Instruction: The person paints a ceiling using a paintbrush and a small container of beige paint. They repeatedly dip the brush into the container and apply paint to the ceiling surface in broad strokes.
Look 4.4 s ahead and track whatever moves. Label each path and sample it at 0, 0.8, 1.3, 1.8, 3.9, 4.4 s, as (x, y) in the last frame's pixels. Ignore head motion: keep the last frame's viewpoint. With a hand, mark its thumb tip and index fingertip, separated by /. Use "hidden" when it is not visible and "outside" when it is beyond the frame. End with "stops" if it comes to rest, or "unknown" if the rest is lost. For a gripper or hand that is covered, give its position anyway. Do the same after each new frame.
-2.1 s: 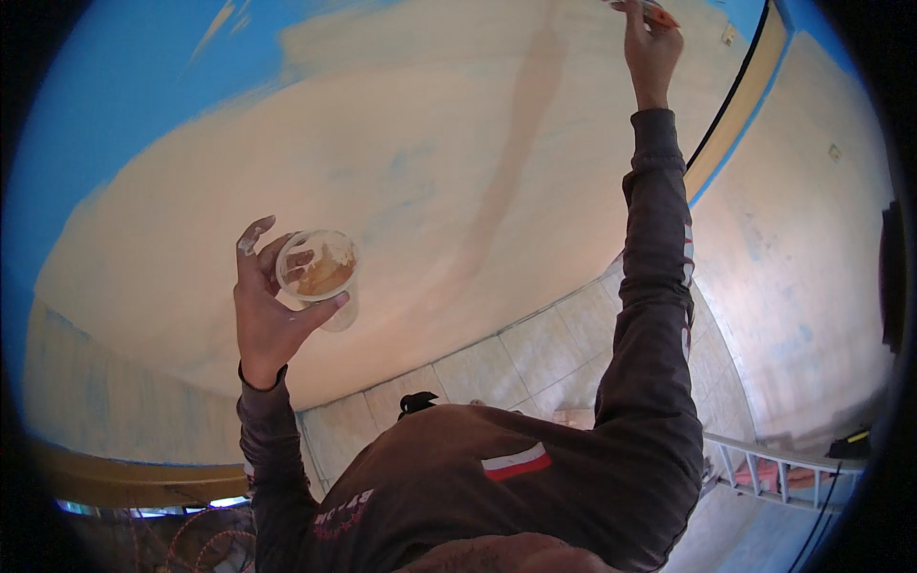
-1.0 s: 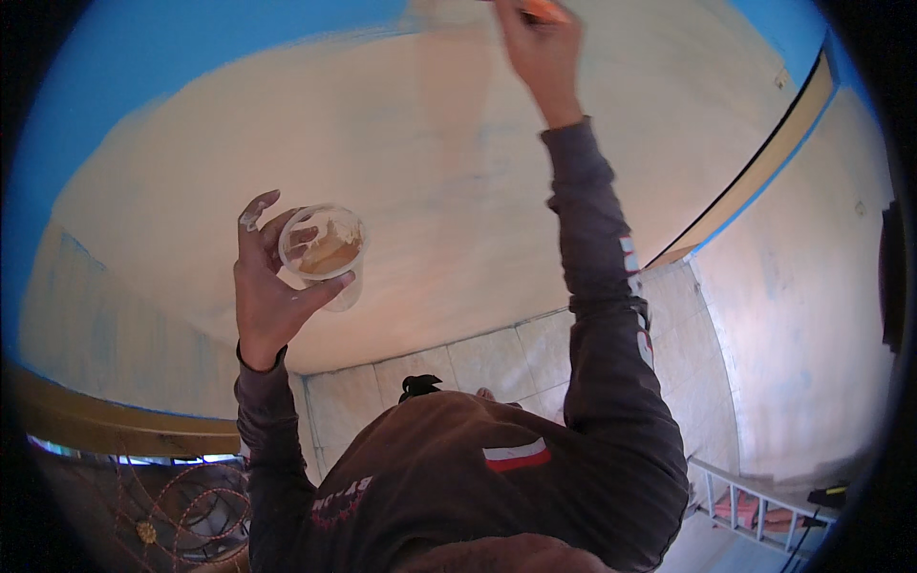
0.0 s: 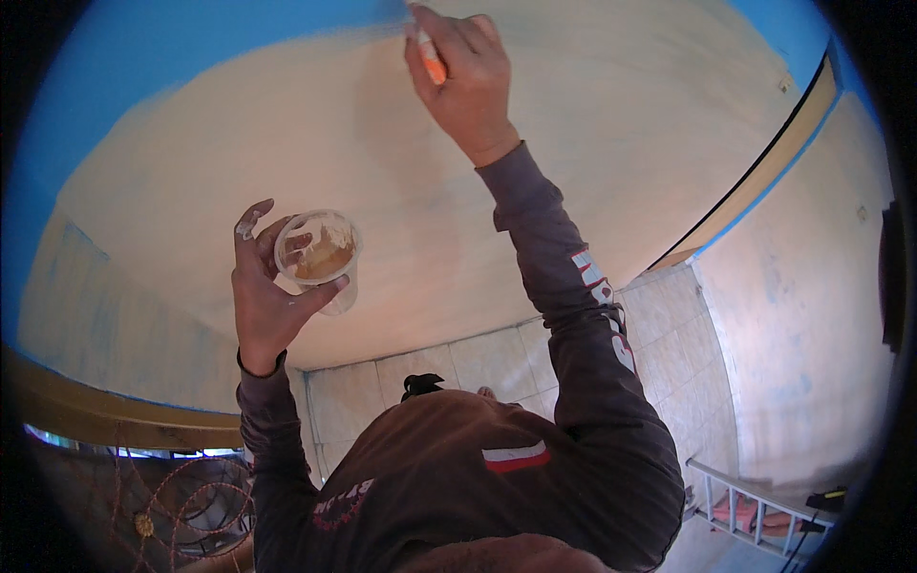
clear plastic paint cup: (317, 251) (325, 231) (317, 248) (315, 256) (369, 158) (377, 165)
paintbrush with orange-tipped handle: (421, 37) (665, 14) (680, 38) (667, 21) (368, 122) (374, 138)
left hand: (338, 278)/(270, 203) (344, 260)/(278, 180) (336, 278)/(271, 198) (335, 282)/(268, 206) (377, 197)/(341, 109) (386, 206)/(352, 111)
right hand: (406, 36)/(416, 17) (673, 18)/(667, 7) (676, 45)/(684, 39) (670, 22)/(659, 11) (358, 128)/(375, 125) (363, 146)/(387, 140)

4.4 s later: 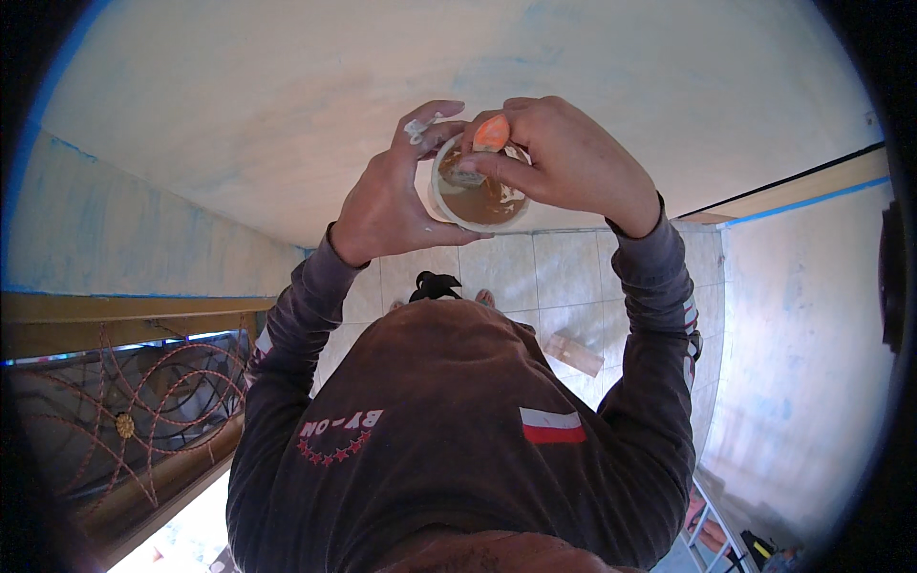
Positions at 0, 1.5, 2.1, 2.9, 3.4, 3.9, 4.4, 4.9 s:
clear plastic paint cup: (480, 186) (484, 159) (522, 138) (537, 145) (501, 144) (495, 156) stops
paintbrush with orange-tipped handle: (479, 149) (569, 159) (632, 164) (647, 196) (611, 196) (597, 197) (597, 195) (611, 211)
left hand: (483, 233)/(450, 103) (495, 204)/(455, 81) (539, 181)/(498, 54) (545, 183)/(515, 64) (514, 187)/(483, 68) (499, 200)/(476, 79) (496, 202)/(473, 89) (497, 202)/(474, 89)
right hand: (468, 168)/(492, 147) (618, 139)/(596, 148) (675, 168)/(654, 162) (667, 211)/(659, 194) (632, 210)/(628, 192) (628, 217)/(626, 197) (624, 221)/(627, 200) (639, 236)/(637, 217)

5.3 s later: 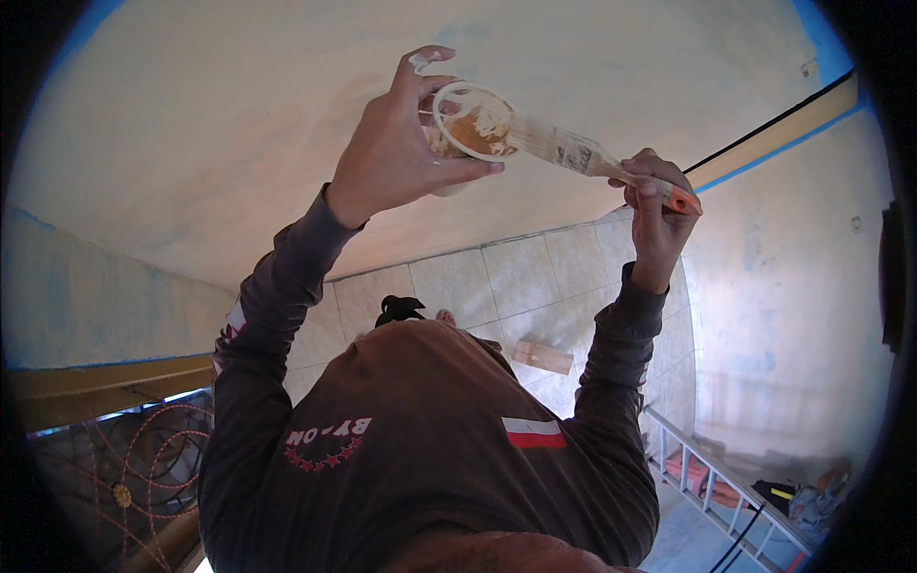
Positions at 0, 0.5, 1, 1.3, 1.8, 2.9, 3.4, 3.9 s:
clear plastic paint cup: (477, 123) (474, 121) (481, 120) (487, 108) (482, 137) (479, 87) (477, 79) (466, 79)
paintbrush with orange-tipped handle: (603, 165) (599, 164) (590, 140) (597, 134) (589, 156) outside (783, 3) outside
left hand: (488, 167)/(451, 56) (486, 166)/(449, 56) (491, 169)/(456, 49) (497, 165)/(462, 38) (497, 188)/(454, 63) (502, 122)/(439, 16) (497, 113)/(434, 9) (490, 107)/(430, 9)
right hand: (636, 178)/(625, 163) (633, 178)/(620, 162) (629, 139)/(613, 134) (637, 132)/(622, 128) (627, 148)/(611, 146) outside (795, 15)/(785, 2) unknown

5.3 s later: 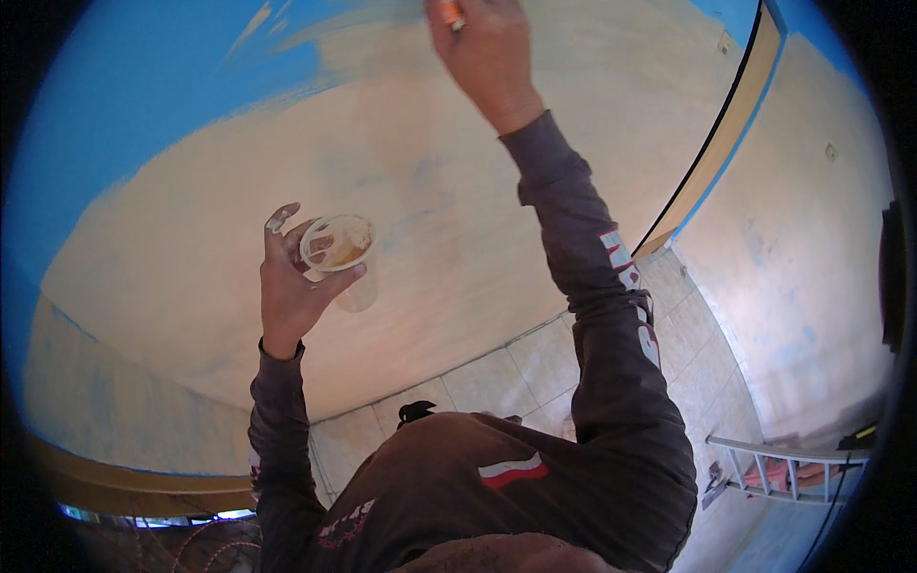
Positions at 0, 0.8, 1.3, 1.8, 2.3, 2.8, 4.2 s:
clear plastic paint cup: (338, 249) (332, 254) (335, 244) (336, 275) (329, 282) (341, 281) (321, 294)
paintbrush with orange-tipped handle: (450, 11) (399, 7) (364, 6) (689, 35) (627, 28) (514, 35) hidden
left hand: (358, 266)/(298, 206) (351, 268)/(298, 210) (350, 262)/(302, 202) (353, 291)/(297, 232) (345, 299)/(289, 239) (357, 299)/(301, 238) (336, 313)/(285, 256)
right hand: outside outside outside (685, 31)/(687, 27) outside (489, 5)/outside (624, 4)/(623, 5)

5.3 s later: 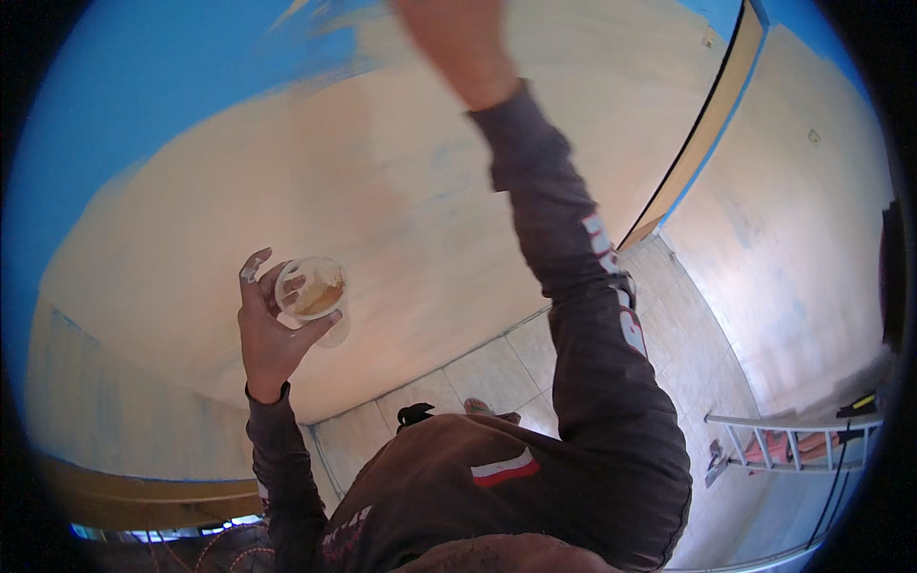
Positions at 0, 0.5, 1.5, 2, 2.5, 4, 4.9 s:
clear plastic paint cup: (312, 292) (279, 299) (252, 310) (259, 320) (301, 328) (318, 284) (284, 273)
paintbrush with orange-tipped handle: hidden hidden outside (300, 77) (613, 63) (398, 84) (427, 44)
left hand: (332, 312)/(268, 250) (302, 316)/(240, 259) (270, 330)/(215, 277) (281, 345)/(216, 285) (322, 355)/(257, 289) (337, 315)/(279, 241) (302, 306)/(246, 230)
right hand: outside outside outside (298, 69)/(301, 55) (599, 45)/(604, 33) (389, 80)/(395, 58) (423, 37)/(431, 16)

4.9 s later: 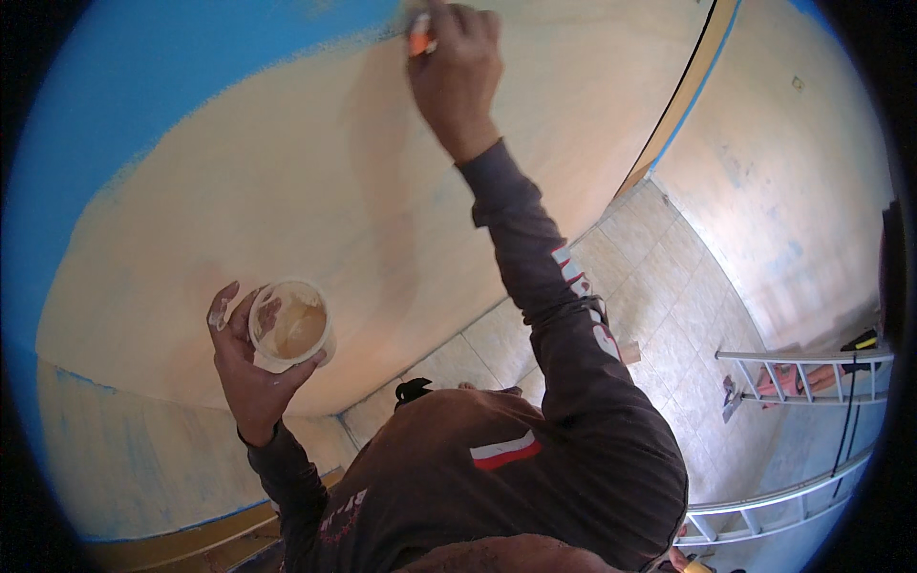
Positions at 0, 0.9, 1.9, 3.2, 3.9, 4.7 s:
clear plastic paint cup: (291, 322) (276, 333) (275, 339) (285, 342) (287, 342) (298, 306)
paintbrush with orange-tipped handle: (420, 32) (542, 12) (192, 162) (338, 53) (386, 70) (425, 71)
left hand: (319, 353)/(236, 283) (302, 359)/(225, 300) (303, 370)/(218, 304) (317, 371)/(229, 309) (320, 370)/(230, 306) (319, 324)/(263, 286)
right hand: (415, 23)/outside (534, 3)/outside (189, 187)/(182, 164) (357, 51)/(345, 48) (380, 84)/(381, 58) (427, 76)/(426, 65)

